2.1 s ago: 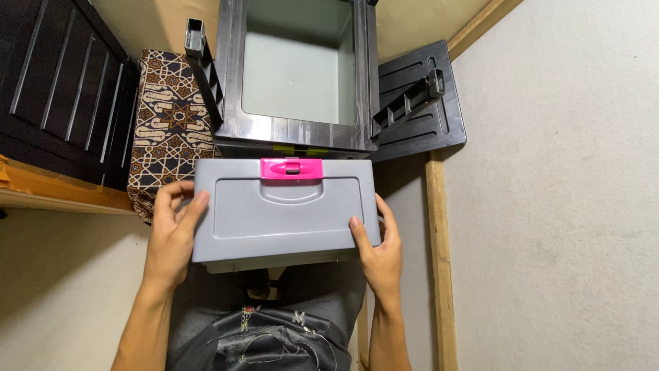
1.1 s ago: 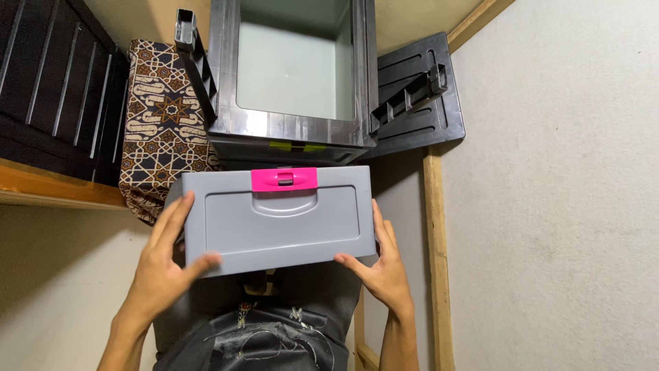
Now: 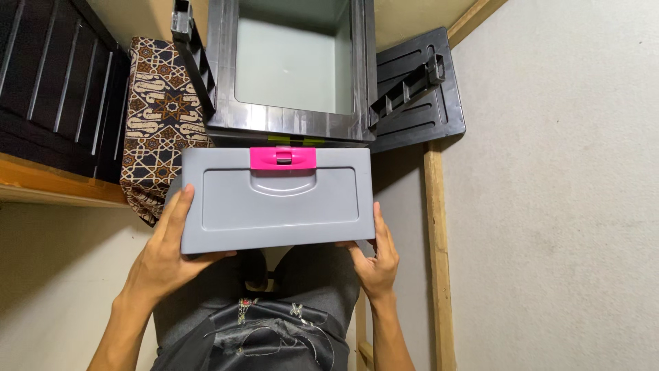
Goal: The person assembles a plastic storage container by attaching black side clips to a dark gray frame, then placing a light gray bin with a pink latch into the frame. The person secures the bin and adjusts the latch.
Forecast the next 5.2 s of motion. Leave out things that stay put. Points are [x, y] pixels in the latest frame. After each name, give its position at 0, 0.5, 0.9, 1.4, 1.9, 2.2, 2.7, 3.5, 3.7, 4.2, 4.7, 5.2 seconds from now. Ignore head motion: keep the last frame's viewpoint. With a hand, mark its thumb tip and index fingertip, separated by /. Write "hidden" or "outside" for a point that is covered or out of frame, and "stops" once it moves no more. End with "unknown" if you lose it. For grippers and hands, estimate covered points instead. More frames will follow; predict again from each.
light gray drawer bin with pink latch: [278, 200] [280, 193] [273, 193] [275, 192] [280, 220] [276, 231] [275, 231] [274, 236] [272, 236] [274, 238] [274, 237] [279, 227]
left hand: [229, 258]/[190, 186] [230, 251]/[186, 177] [228, 258]/[180, 178] [213, 212]/[181, 174] [210, 199]/[206, 170] [205, 224]/[201, 190] [203, 224]/[199, 195] [205, 231]/[203, 211] [202, 226]/[201, 203] [205, 256]/[200, 228] [210, 269]/[197, 231] [229, 280]/[209, 242]
right hand: [351, 239]/[377, 204] [351, 236]/[379, 210] [338, 236]/[371, 204] [359, 204]/[360, 194] [363, 222]/[356, 201] [362, 227]/[360, 192] [359, 208]/[354, 189] [355, 216]/[364, 190] [355, 215]/[356, 193] [359, 246]/[346, 231] [359, 247]/[353, 231] [241, 234]/[250, 182]

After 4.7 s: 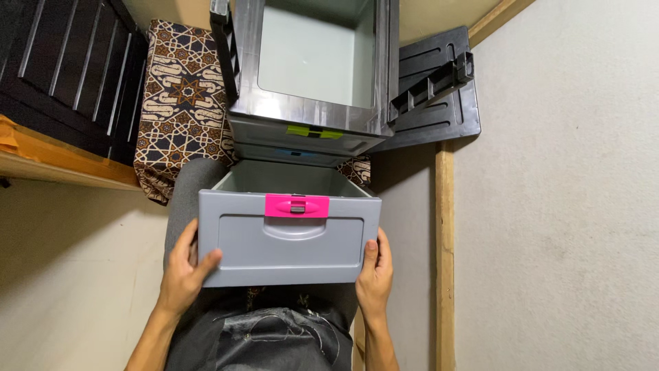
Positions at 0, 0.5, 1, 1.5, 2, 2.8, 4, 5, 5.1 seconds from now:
light gray drawer bin with pink latch: [287, 227] [294, 218] [302, 216] [301, 215] [295, 211] [298, 213] [241, 231] [252, 276] [243, 281]
left hand: [222, 255]/[209, 217] [240, 267]/[221, 229] [239, 256]/[233, 223] [235, 255]/[227, 219] [230, 189]/[221, 161] [238, 185]/[237, 158] [158, 146]/[172, 149] [171, 293]/[149, 252] [150, 294]/[124, 257]
right hand: [372, 242]/[366, 225] [258, 222]/[271, 170] [253, 222]/[272, 167] [250, 225]/[266, 168] [235, 200]/[248, 163] [266, 197]/[281, 168] [331, 269]/[342, 223] [262, 314]/[238, 284] [256, 302]/[236, 275]

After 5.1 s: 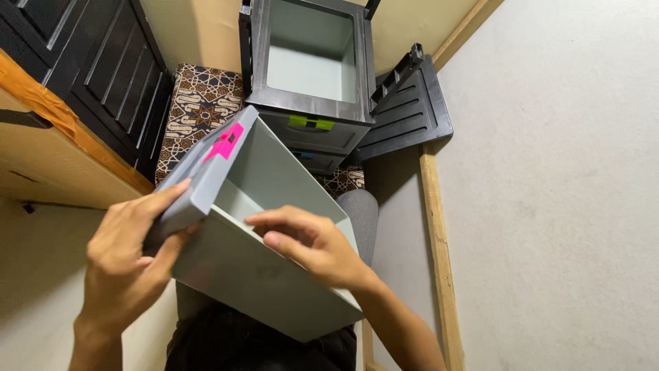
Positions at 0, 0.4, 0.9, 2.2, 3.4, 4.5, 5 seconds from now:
light gray drawer bin with pink latch: [264, 222] [257, 235] [262, 230] [280, 252] [287, 252] [281, 251] [283, 225]
left hand: [191, 227]/[179, 185] [176, 234]/[165, 197] [109, 228]/[129, 182] [167, 162]/[203, 162] [217, 148]/[229, 151] [201, 147]/[220, 146] [174, 137]/[206, 124]
right hand: [273, 240]/[257, 221] [284, 172]/[288, 158] [333, 162]/[334, 160] [361, 155]/[360, 132] [366, 189]/[366, 159] [361, 185]/[363, 157] [381, 186]/[387, 144]

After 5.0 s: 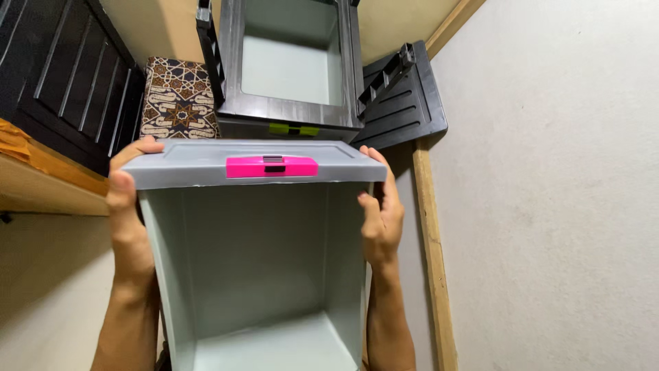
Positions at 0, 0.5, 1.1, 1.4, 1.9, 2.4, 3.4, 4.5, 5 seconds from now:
light gray drawer bin with pink latch: [257, 253] [271, 206] [279, 220] [274, 221] [270, 222] [264, 233] [276, 229] [280, 213] [267, 204]
left hand: [115, 171]/[161, 145] [90, 260]/[161, 190] [156, 198]/[168, 144] [153, 168]/[172, 153] [139, 176]/[155, 162] [135, 185]/[157, 171] [173, 173]/[172, 169] [335, 236]/[363, 165] [323, 202]/[349, 144]
right hand: [367, 197]/[372, 150] [394, 243]/[407, 194] [393, 157]/[393, 141] [386, 155]/[373, 131] [387, 149]/[368, 143] [385, 171]/[378, 145] [410, 170]/[373, 149] [402, 173]/[362, 147] [410, 177]/[369, 138]

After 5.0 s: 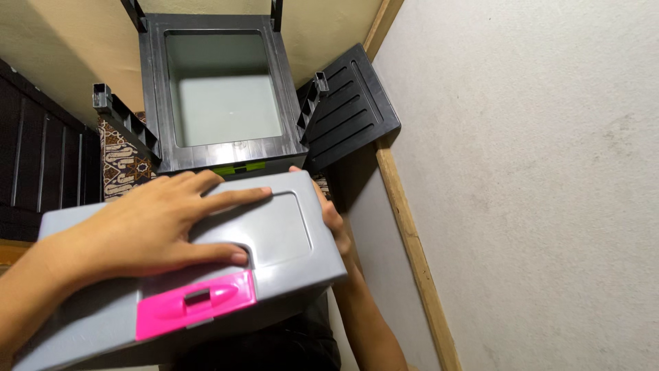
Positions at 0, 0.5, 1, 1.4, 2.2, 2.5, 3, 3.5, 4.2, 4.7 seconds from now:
light gray drawer bin with pink latch: [191, 273] [199, 270] [201, 268] [192, 259] [183, 255] [188, 245] [207, 288] [213, 288] stops
left hand: [245, 259]/[269, 188] [262, 253]/[283, 181] [248, 241]/[270, 178] [238, 324]/[260, 253] [272, 290]/[270, 231] [278, 238]/[318, 198] [286, 200]/[300, 165] [259, 186]/[267, 156] [259, 177]/[263, 158] [259, 176]/[261, 161]
right hand: [329, 211]/[297, 169] [333, 249]/[342, 170] [343, 245]/[344, 184] [322, 228]/[334, 211] [323, 234]/[334, 211] [321, 231]/[326, 223] [312, 202]/[313, 201] [284, 198]/[297, 160] [283, 200]/[284, 188] [284, 199]/[286, 188]

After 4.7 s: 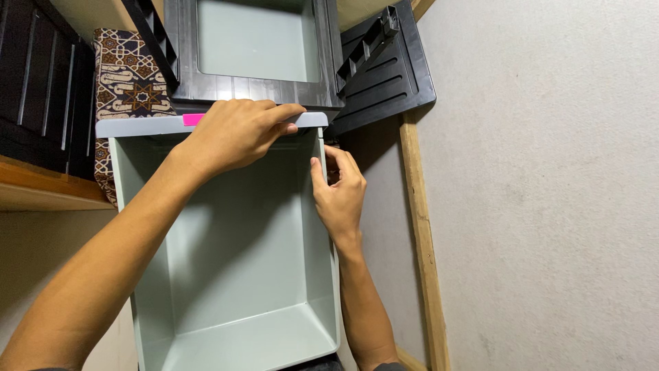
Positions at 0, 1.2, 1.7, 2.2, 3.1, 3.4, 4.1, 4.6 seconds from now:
light gray drawer bin with pink latch: [229, 242] [228, 243] [226, 242] [242, 238] [241, 237] [231, 236] [234, 170] [248, 190]
left hand: [292, 129]/[296, 113] [288, 137]/[297, 117] [290, 142]/[294, 120] [149, 133]/[152, 114] [159, 157]/[148, 127] [124, 178]/[113, 139] [35, 191]/[111, 182] [231, 174]/[236, 105]
right hand: [314, 158]/[317, 147] [313, 158]/[315, 142] [302, 152]/[324, 111] [315, 152]/[323, 122] [320, 156]/[325, 128] [335, 167]/[344, 135] [387, 239]/[384, 208] [323, 183]/[331, 129]

